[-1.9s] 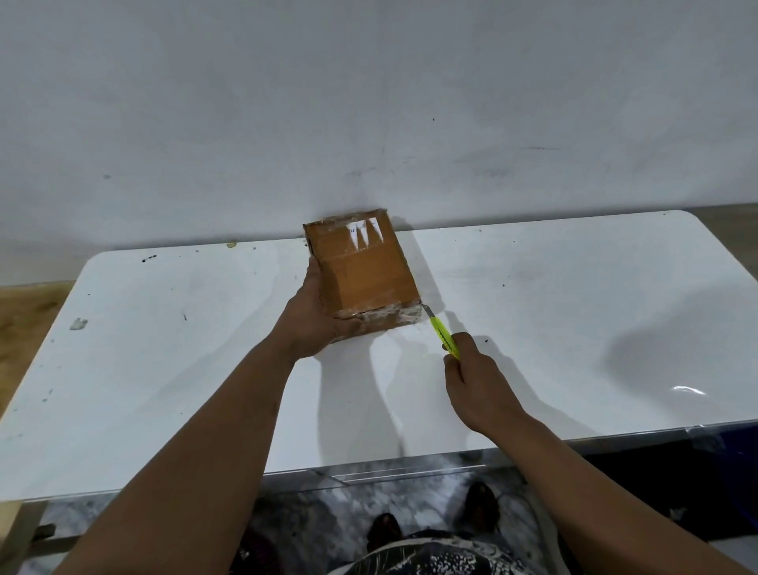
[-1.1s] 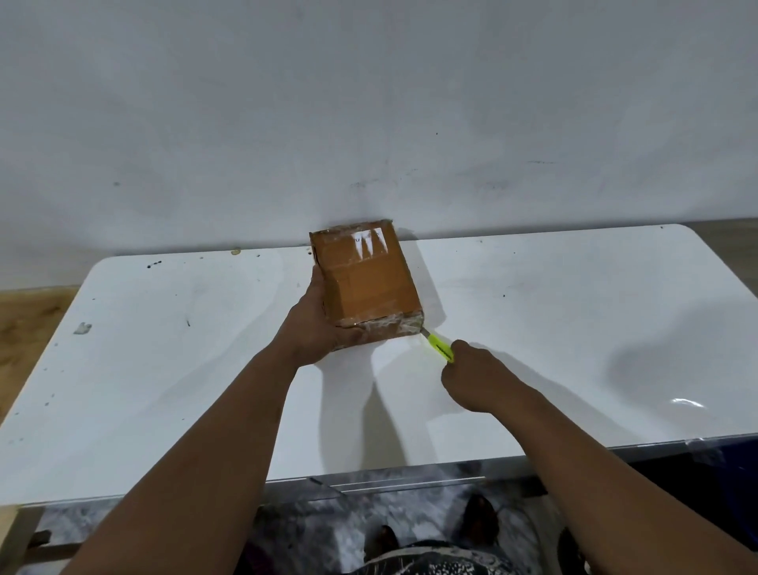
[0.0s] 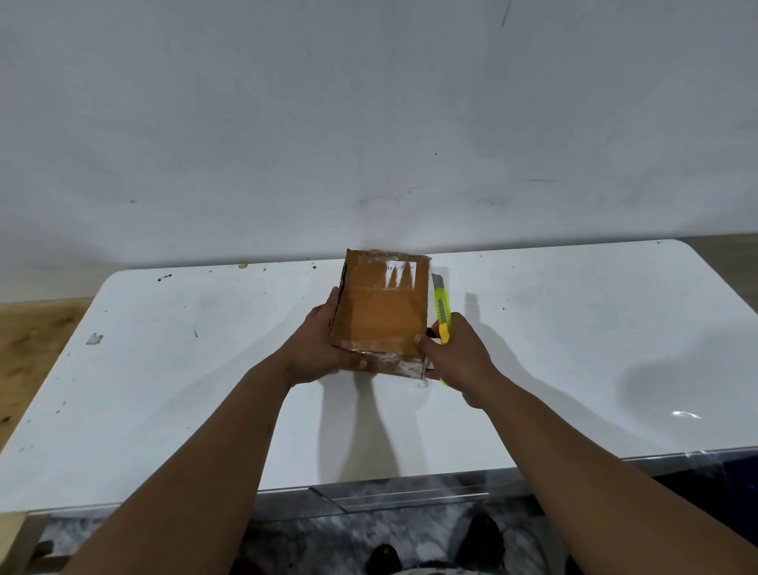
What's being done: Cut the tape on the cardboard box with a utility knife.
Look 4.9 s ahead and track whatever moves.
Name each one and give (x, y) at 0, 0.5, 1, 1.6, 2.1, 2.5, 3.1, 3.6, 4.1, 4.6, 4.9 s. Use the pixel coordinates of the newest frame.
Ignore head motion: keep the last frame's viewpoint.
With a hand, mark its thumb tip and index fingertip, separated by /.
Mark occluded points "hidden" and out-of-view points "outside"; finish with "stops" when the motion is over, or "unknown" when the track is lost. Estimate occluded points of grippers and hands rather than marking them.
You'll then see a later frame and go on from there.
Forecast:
brown taped cardboard box: (381, 309) (387, 316) (396, 334) (421, 315) (425, 317) (417, 293) (414, 291) (413, 290) (410, 294) (424, 294) (430, 292)
yellow-green utility knife: (443, 317) (458, 304) (474, 292) (489, 293) (483, 264) (485, 326) (463, 373) (455, 384) (474, 388) (468, 386) (479, 385)
left hand: (368, 369)/(365, 289) (365, 315)/(326, 284) (355, 311)/(335, 298) (391, 315)/(362, 329) (400, 321)/(383, 281) (392, 298)/(370, 267) (392, 298)/(366, 265) (390, 297)/(364, 264) (394, 308)/(367, 294) (429, 316)/(417, 335) (446, 315)/(443, 331)
right hand: (416, 333)/(432, 332) (438, 328)/(447, 324) (458, 314)/(470, 309) (464, 325)/(488, 313) (468, 293)/(487, 278) (481, 337)/(489, 351) (461, 385)/(466, 391) (464, 404)/(465, 406) (480, 400)/(488, 415) (464, 400)/(472, 415) (476, 400)/(482, 412)

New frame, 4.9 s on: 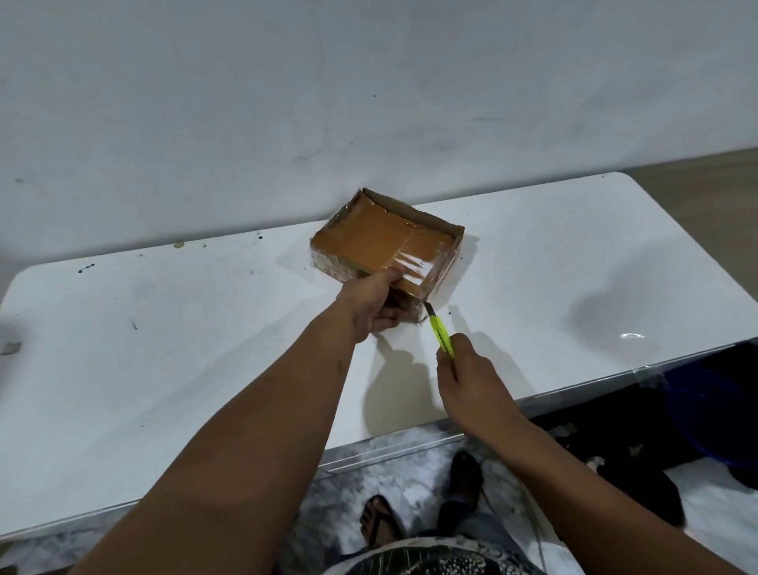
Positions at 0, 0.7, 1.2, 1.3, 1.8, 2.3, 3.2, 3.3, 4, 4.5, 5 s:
brown taped cardboard box: (386, 249) (389, 247) (387, 247) (389, 248) (389, 249) (384, 250) (381, 251) (381, 251) (381, 252) (375, 258) (378, 264)
yellow-green utility knife: (443, 337) (450, 325) (455, 324) (460, 322) (459, 322) (457, 319) (460, 314) (457, 321) (491, 306) (495, 301) (498, 303)
left hand: (404, 272)/(403, 289) (414, 268)/(405, 287) (401, 262)/(398, 298) (384, 265)/(371, 300) (406, 282)/(400, 260) (410, 281)/(400, 267) (398, 282)/(397, 266) (395, 280)/(397, 266) (398, 281)/(397, 264) (390, 285)/(392, 267) (391, 300)/(389, 268)
right hand: (441, 352)/(448, 362) (455, 345)/(457, 348) (458, 341)/(462, 349) (461, 337)/(466, 348) (455, 337)/(462, 346) (453, 338)/(457, 339) (458, 330)/(455, 332) (458, 345)/(453, 344) (489, 315)/(484, 311) (496, 308)/(484, 303) (491, 313)/(482, 278)

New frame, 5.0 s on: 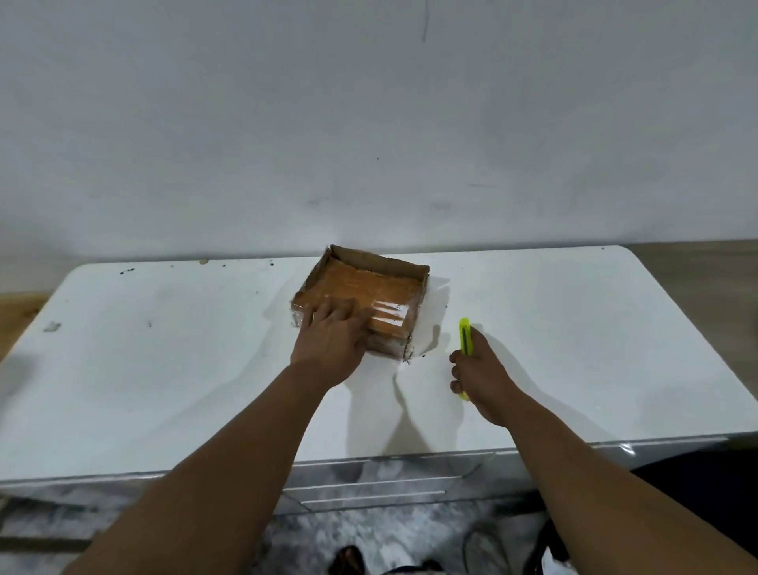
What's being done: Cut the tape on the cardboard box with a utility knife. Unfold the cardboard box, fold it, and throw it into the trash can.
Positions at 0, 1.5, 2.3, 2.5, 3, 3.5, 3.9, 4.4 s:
brown taped cardboard box: (360, 299) (370, 315) (353, 336) (355, 334) (358, 339) (352, 326) (348, 322) (363, 314)
yellow-green utility knife: (465, 351) (497, 362) stops
left hand: (366, 333)/(371, 304) (317, 335)/(306, 317) (304, 307)/(311, 290) (309, 345)/(302, 291) (300, 368)/(299, 295) (315, 327)/(303, 282) (302, 292)/(312, 296) (332, 341)/(306, 284)
right hand: (458, 360)/(456, 326) (393, 346)/(414, 327) (393, 347)/(399, 341) (395, 348)/(405, 320) (400, 365)/(401, 320) (388, 324)/(393, 329) (381, 327)/(379, 323) (407, 326)/(406, 315)

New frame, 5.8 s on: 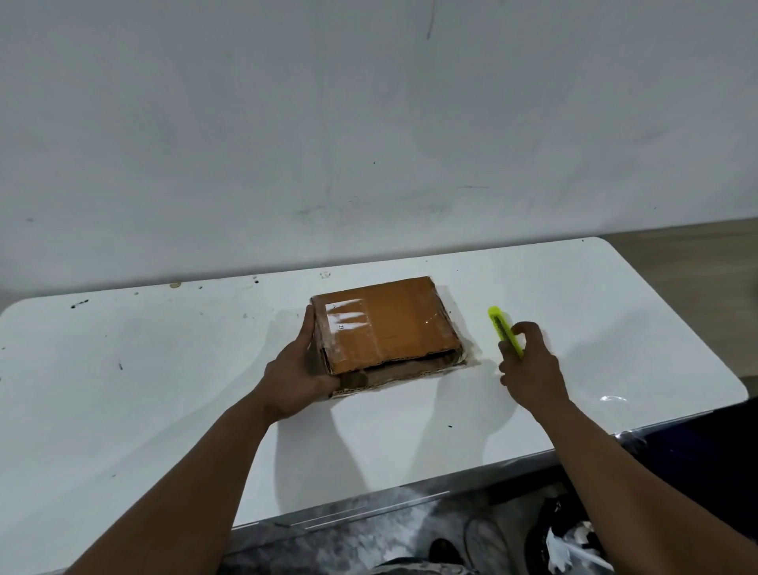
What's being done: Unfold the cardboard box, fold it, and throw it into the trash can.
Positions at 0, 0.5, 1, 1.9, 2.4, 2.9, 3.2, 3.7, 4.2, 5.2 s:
brown taped cardboard box: (386, 332) (387, 334) (386, 333) (385, 333) (386, 334) (387, 328) (398, 328) (402, 326) stops
yellow-green utility knife: (508, 336) (489, 316) (470, 311) (461, 318) (452, 303) (453, 291) (401, 316) (399, 318) (374, 337) (369, 345)
left hand: (365, 378)/(316, 295) (356, 378)/(320, 299) (352, 369)/(317, 305) (340, 360)/(318, 313) (346, 361)/(318, 316) (357, 361)/(321, 317) (375, 387)/(323, 321) (379, 385)/(320, 304) stops
right hand: (504, 343)/(508, 336) (497, 323)/(488, 337) (475, 311)/(478, 319) (471, 321)/(476, 331) (464, 309)/(466, 316) (459, 299)/(459, 295) (411, 324)/(408, 315) (411, 326)/(406, 312) (382, 337)/(377, 329) (378, 348)/(375, 341)

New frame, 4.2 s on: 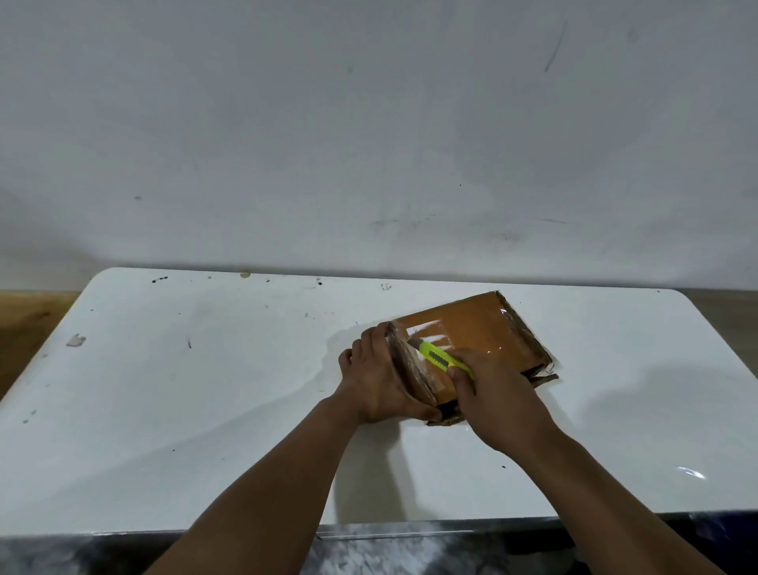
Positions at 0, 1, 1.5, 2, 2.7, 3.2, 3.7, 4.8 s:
brown taped cardboard box: (470, 350) (470, 349) (471, 354) (471, 358) (472, 359) (472, 359) (466, 363) (482, 362)
yellow-green utility knife: (444, 360) (438, 368) (458, 388) (459, 383) (439, 375) (451, 402) (473, 378) (585, 372)
left hand: (440, 411)/(387, 322) (439, 412)/(386, 321) (434, 414)/(388, 322) (433, 418)/(392, 323) (431, 420)/(391, 324) (430, 420)/(391, 325) (428, 419)/(390, 322) (444, 406)/(409, 342)
right hand: (451, 362)/(444, 352) (446, 372)/(441, 364) (471, 387)/(464, 383) (468, 380)/(465, 381) (444, 380)/(441, 372) (463, 394)/(459, 397) (487, 383)/(482, 393) (590, 387)/(583, 383)

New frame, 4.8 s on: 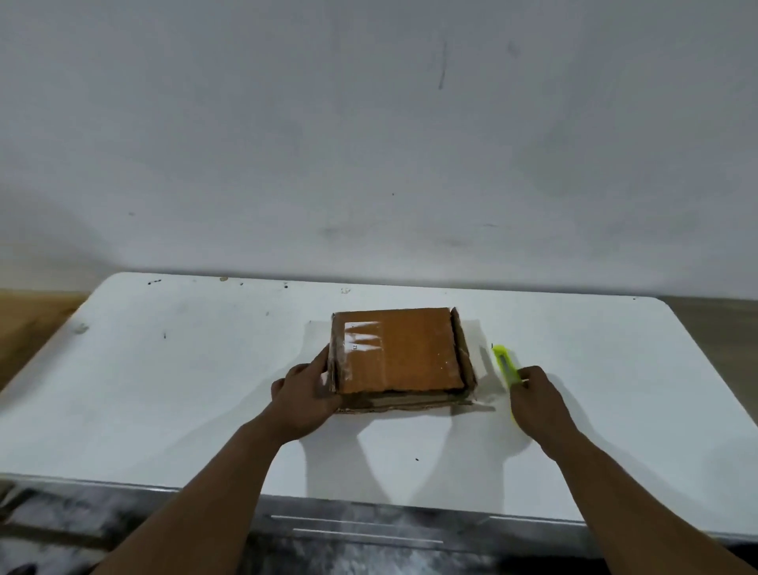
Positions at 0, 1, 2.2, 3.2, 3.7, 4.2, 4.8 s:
brown taped cardboard box: (400, 358) (375, 374) (365, 395) (354, 397) (357, 395) (349, 380) (350, 380)
left hand: (349, 394)/(339, 338) (308, 393)/(316, 336) (312, 438)/(325, 364) (316, 434)/(302, 338) (324, 429)/(324, 355) (295, 393)/(320, 353) (305, 389)/(325, 357)
right hand: (519, 389)/(515, 386) (419, 363)/(405, 341) (409, 309)/(417, 289) (400, 377)/(385, 359) (415, 426)/(394, 369) (378, 446)/(391, 402) (390, 419)/(393, 379)

